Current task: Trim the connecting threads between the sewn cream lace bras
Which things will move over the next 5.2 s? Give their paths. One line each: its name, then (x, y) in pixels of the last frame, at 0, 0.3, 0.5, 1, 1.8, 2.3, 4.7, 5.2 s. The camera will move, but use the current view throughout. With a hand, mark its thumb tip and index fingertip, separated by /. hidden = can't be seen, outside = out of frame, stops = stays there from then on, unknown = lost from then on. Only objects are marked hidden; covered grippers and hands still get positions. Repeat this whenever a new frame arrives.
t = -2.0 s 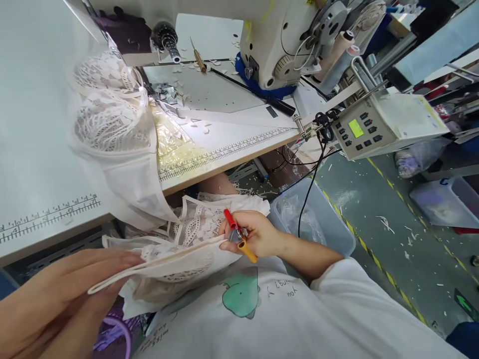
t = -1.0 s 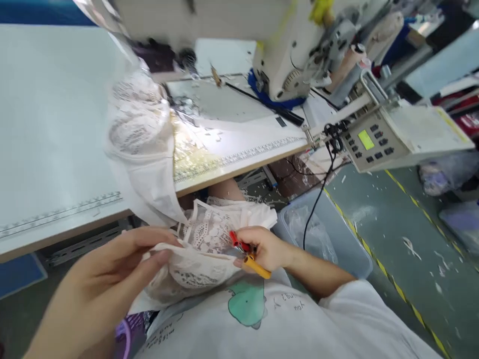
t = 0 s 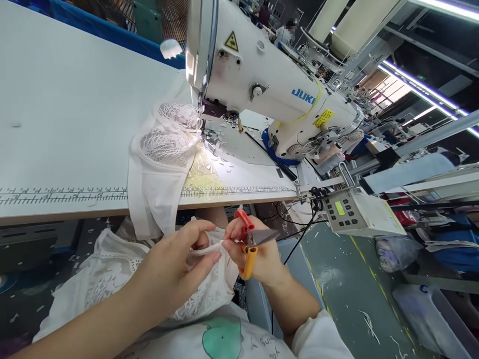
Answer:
scissors with red and orange handles: (250, 240) (236, 244) (232, 237) (231, 264) (228, 258) (215, 274) (232, 274) (251, 253)
cream lace bra: (204, 281) (194, 286) (190, 286) (183, 287) (176, 289) (155, 300) (193, 308) (221, 279)
left hand: (214, 250)/(216, 232) (211, 247)/(212, 260) (210, 246)/(202, 262) (204, 244)/(190, 254) (198, 244)/(184, 253) (167, 251)/(160, 251) (200, 285)/(204, 275) (223, 265)/(210, 282)
right hand: (222, 248)/(231, 242) (212, 246)/(223, 242) (210, 266)/(223, 247) (225, 293)/(237, 271) (213, 271)/(232, 271) (192, 296)/(210, 277) (228, 282)/(238, 278) (236, 267)/(249, 257)

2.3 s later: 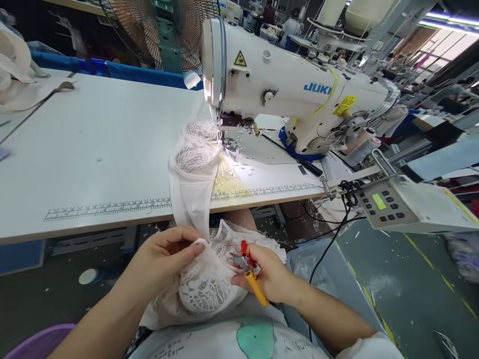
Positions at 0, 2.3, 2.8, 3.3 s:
scissors with red and orange handles: (248, 267) (263, 269) (280, 250) (267, 250)
cream lace bra: (202, 284) (232, 296) (254, 273) (242, 271)
left hand: (206, 245)/(201, 246) (236, 276)/(238, 269) (255, 260)/(244, 275) (238, 262)/(238, 260)
right hand: (231, 285)/(243, 270) (261, 276)/(269, 274) (267, 263)/(278, 254) (265, 253)/(270, 251)

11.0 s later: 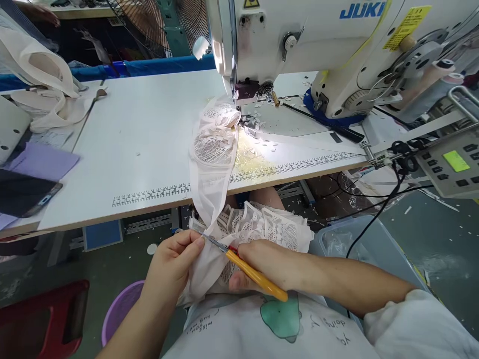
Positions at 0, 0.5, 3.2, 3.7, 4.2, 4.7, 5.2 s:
scissors with red and orange handles: (236, 259) (258, 226) (310, 200) (340, 206) (372, 244) (326, 220) (265, 248)
cream lace bra: (206, 269) (228, 264) (238, 253) (254, 251) (258, 271) (243, 259) (247, 276)
left hand: (207, 238)/(201, 256) (225, 244)/(228, 250) (238, 223)/(234, 237) unknown
right hand: (226, 289)/(246, 276) (238, 251)/(246, 236) (296, 210)/(304, 207) (306, 217)/(313, 212) (327, 246)/(333, 238) (304, 225)/(312, 222) (272, 257)/(257, 250)

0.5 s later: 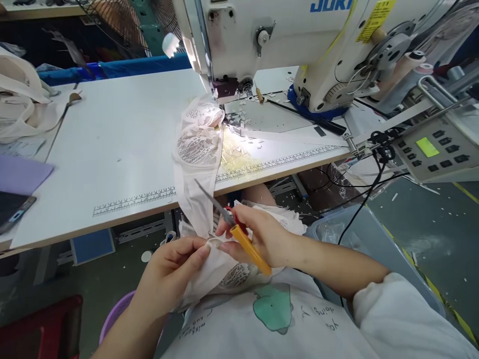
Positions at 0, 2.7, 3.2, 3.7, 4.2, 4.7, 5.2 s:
scissors with red and orange handles: (235, 227) (294, 195) (320, 200) (349, 235) (311, 214) (248, 247) (254, 242)
cream lace bra: (213, 267) (227, 254) (240, 251) (245, 271) (233, 259) (236, 276) (224, 273)
left hand: (210, 247)/(215, 252) (225, 224)/(222, 239) unknown
right hand: (222, 253)/(230, 237) (284, 207)/(291, 202) (291, 213)/(299, 207) (311, 240)/(317, 231) (292, 221)/(300, 216) (260, 256)/(245, 250) (262, 253)/(256, 248)

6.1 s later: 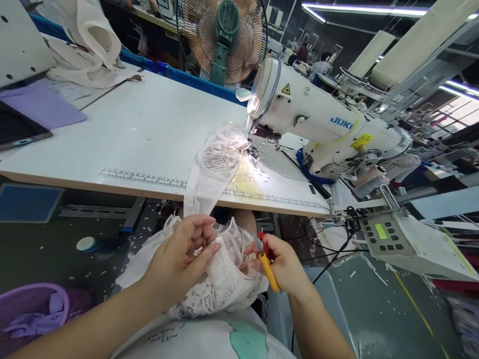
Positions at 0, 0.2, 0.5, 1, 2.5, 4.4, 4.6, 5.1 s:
scissors with red and orange handles: (263, 257) (255, 239) (246, 228) (269, 192) (279, 187) stops
cream lace bra: (221, 279) (227, 279) (223, 278) (213, 267) (211, 258) (211, 257) (208, 258) (198, 251)
left hand: (216, 244)/(212, 227) (225, 244)/(220, 228) (223, 245)/(220, 237) (210, 230)/(206, 243) (211, 224)/(201, 220) unknown
right hand: (242, 269)/(253, 258) (232, 255)/(243, 238) (219, 244)/(232, 232) (265, 202)/(272, 200) (218, 259)/(227, 251) (272, 249)/(271, 241) (233, 254)/(233, 245) (205, 253)/(214, 252)

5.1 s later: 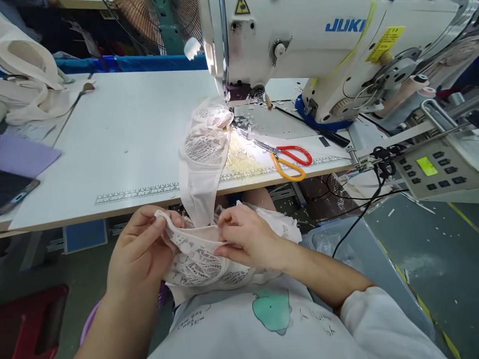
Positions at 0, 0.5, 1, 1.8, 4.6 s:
cream lace bra: (201, 255) (196, 246) (202, 243) (201, 258) (229, 241)
left hand: (174, 217)/(164, 219) (156, 232)/(145, 229) (160, 232)/(150, 229) (181, 226)/(174, 225) unknown
right hand: (212, 253)/(224, 247) (214, 250)/(232, 247) (225, 243)/(224, 242) (235, 250)/(238, 251) (270, 216)/(270, 209)

